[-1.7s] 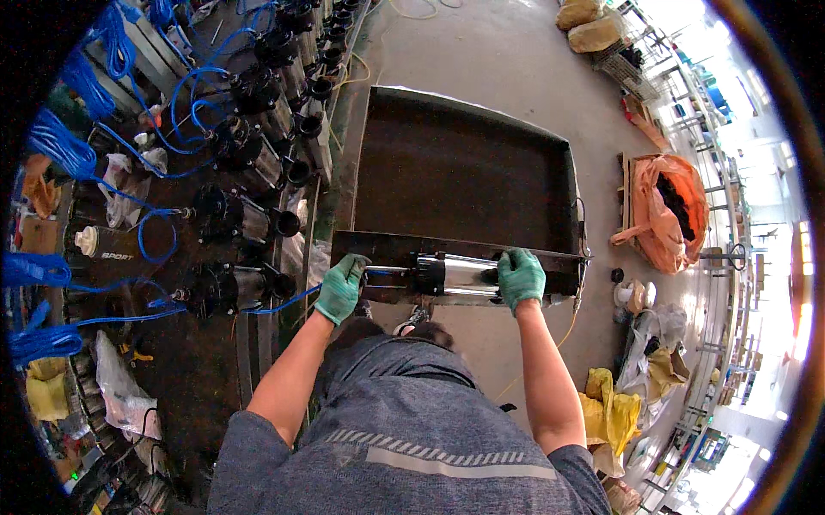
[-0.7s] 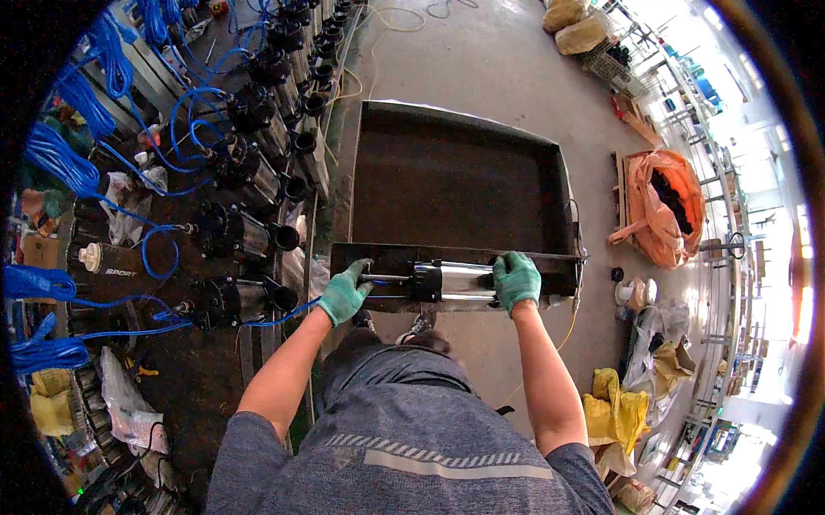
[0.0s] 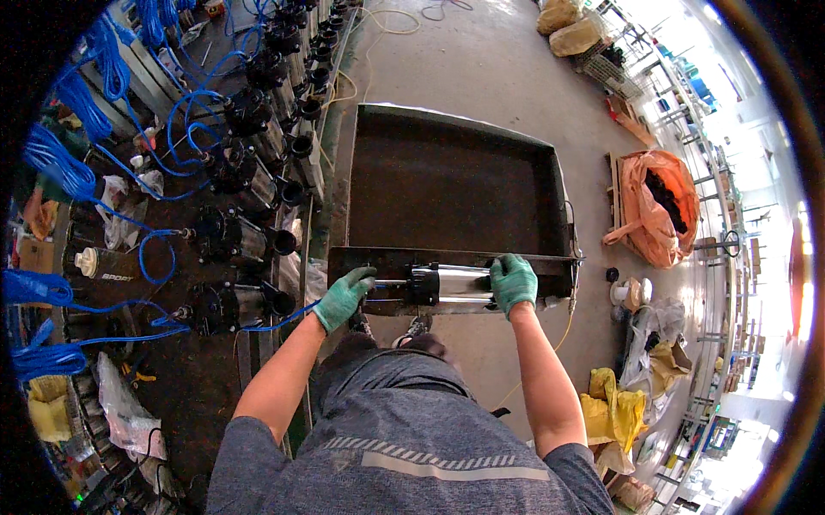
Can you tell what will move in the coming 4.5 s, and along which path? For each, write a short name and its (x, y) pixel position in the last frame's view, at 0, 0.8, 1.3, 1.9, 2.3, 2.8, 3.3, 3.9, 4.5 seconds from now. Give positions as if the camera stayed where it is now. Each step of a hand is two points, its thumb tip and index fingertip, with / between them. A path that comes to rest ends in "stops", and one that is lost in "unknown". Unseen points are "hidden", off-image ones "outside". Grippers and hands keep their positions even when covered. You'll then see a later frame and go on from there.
metal air valve stem fitting: (387, 282) (382, 281) (384, 280) (379, 280) (380, 280) (379, 282) (379, 282) (375, 282) (365, 280)
left hand: (375, 292)/(374, 275) (370, 290)/(372, 276) (374, 284)/(366, 289) (365, 265)/(365, 281) (368, 285)/(366, 282) (368, 290)/(358, 277) (366, 290)/(362, 271) (353, 283)/(357, 268) (355, 308)/(348, 296)
right hand: (496, 263)/(501, 265) (492, 262)/(496, 263) (490, 261)/(494, 264) (488, 261)/(492, 263) (485, 265)/(491, 263) (485, 268)/(490, 263) (490, 268)/(491, 264) (482, 271)/(487, 263) (561, 295)/(564, 299)

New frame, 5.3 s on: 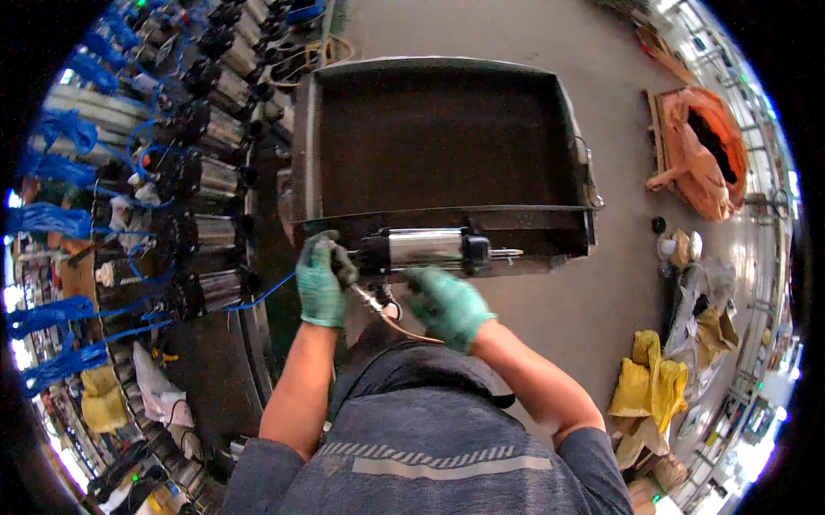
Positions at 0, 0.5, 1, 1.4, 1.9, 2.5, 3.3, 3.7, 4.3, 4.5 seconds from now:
air nozzle on yellow hose: (366, 297) (307, 307) (303, 305) (304, 304) (303, 304) (303, 308) (385, 268) (583, 247) (591, 234) (590, 259)
left hand: (326, 239)/(336, 237) (303, 242)/(307, 251) (307, 244)/(314, 256) (306, 243)/(314, 255) (308, 243)/(313, 257) (311, 244)/(318, 257) (342, 211)/(342, 205) (438, 243)/(432, 226) (293, 284)/(278, 269) (303, 290)/(290, 272)
right hand: (413, 301)/(412, 274) (463, 230)/(462, 224) (469, 229)/(468, 225) (472, 231)/(470, 226) (473, 231)/(469, 227) (475, 234)/(467, 225) (451, 275)/(452, 243) (571, 280)/(575, 278) (581, 253)/(590, 246) (516, 244)/(516, 223)

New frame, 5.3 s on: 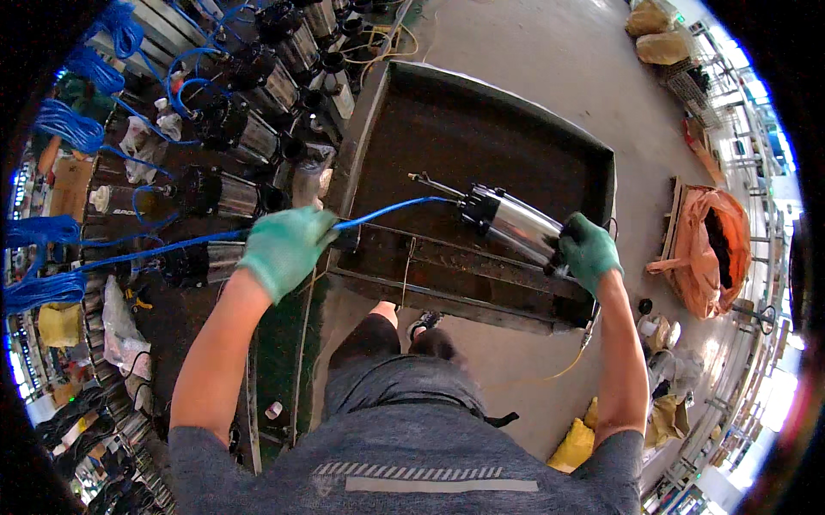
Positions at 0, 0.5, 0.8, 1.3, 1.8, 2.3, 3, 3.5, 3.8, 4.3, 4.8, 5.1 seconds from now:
steel pump motor with blue cable: (520, 227) (478, 215) (467, 210) (459, 210) stops
metal air valve stem fitting: (434, 184) (412, 194) (402, 194) stops
left hand: (329, 234)/(325, 225) (336, 205)/(334, 202) (338, 197)/(339, 192) (339, 201)/(333, 193) (331, 177)/(322, 186) (326, 174)/(315, 185) stops
right hand: (565, 240)/(568, 234) (510, 216)/(514, 208) (499, 212)/(505, 196) (499, 211)/(504, 202) (552, 245)/(556, 252) (548, 240)/(549, 253) stops

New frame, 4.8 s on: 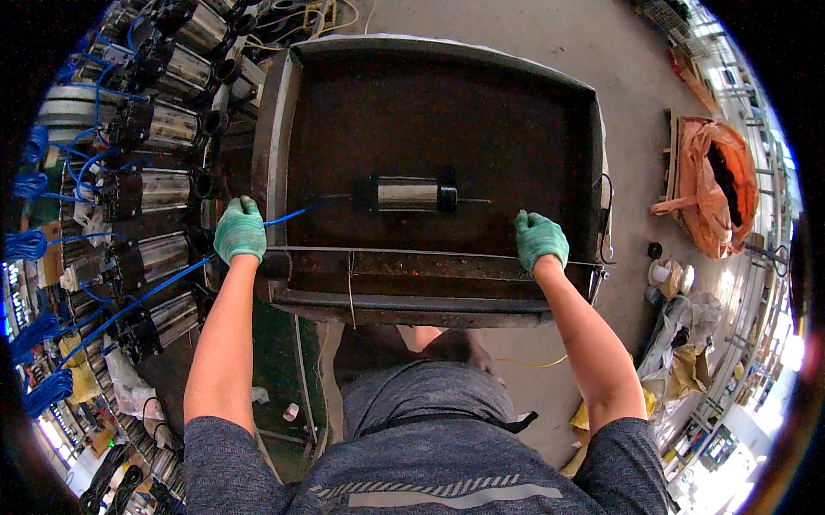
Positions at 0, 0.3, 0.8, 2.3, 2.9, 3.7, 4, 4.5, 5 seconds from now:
right hand: (523, 212)/(526, 226) (523, 211)/(526, 225) (523, 212)/(526, 225) (523, 212)/(525, 226) (522, 212)/(525, 226) (524, 210)/(527, 224) (524, 210)/(529, 223) (462, 193)/(477, 183) (450, 190)/(467, 170)

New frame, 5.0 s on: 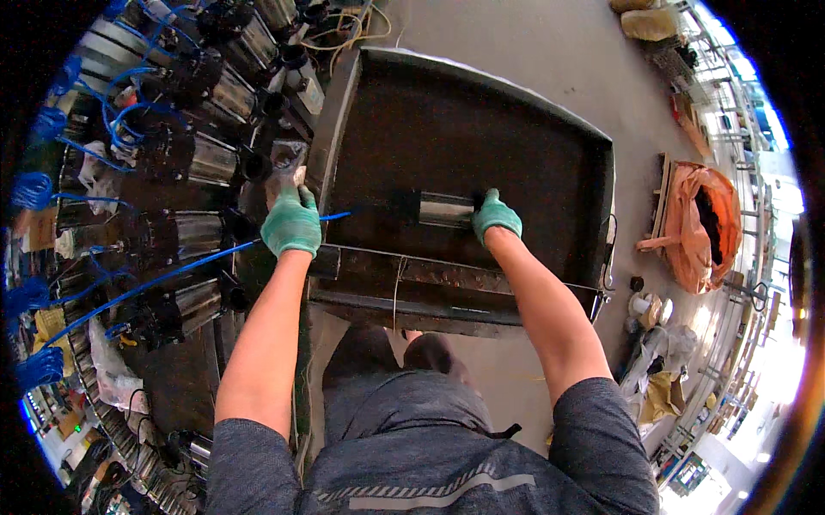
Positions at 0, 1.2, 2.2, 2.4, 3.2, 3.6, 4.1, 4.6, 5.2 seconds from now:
steel pump motor with blue cable: (443, 210) (491, 295) (525, 263) (495, 297) (452, 312) (441, 297) (445, 292) stops
metal air valve stem fitting: hidden (383, 260) (583, 231) (403, 297) (355, 307) (353, 302) (358, 275) (362, 290) (363, 289)
right hand: (480, 213)/(495, 197) (520, 232)/(516, 215) (523, 236)/(520, 222) (521, 244)/(516, 226) (495, 306)/(499, 300) (490, 308)/(495, 300) stops

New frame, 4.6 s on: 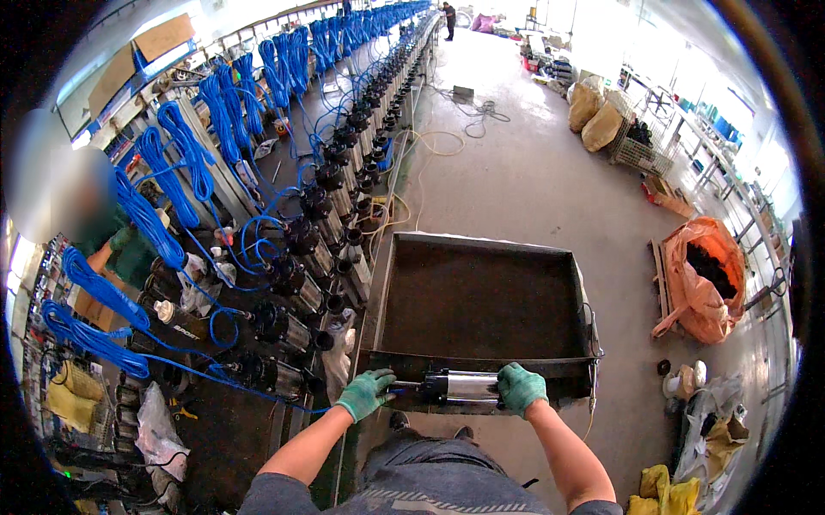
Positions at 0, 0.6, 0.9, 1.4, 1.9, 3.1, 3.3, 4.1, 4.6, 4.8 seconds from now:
metal air valve stem fitting: (404, 384) (404, 382) (404, 382) (402, 383) (401, 383) (377, 369) stops
left hand: (394, 394)/(393, 378) (391, 387)/(393, 374) (393, 372)/(391, 382) (393, 376)/(395, 377) (386, 376)/(389, 378) (401, 409)/(392, 376) (430, 406)/(425, 367) (439, 405)/(429, 369) (441, 404)/(427, 366) (430, 398)/(410, 368)
right hand: (495, 386)/(503, 380) (494, 385)/(503, 379) (497, 385)/(505, 380) (504, 380)/(504, 377) (505, 381)/(505, 378) (503, 374)/(504, 369) (533, 367)/(536, 364) (517, 393)/(512, 390) (526, 402)/(524, 395) (519, 403)/(522, 402)

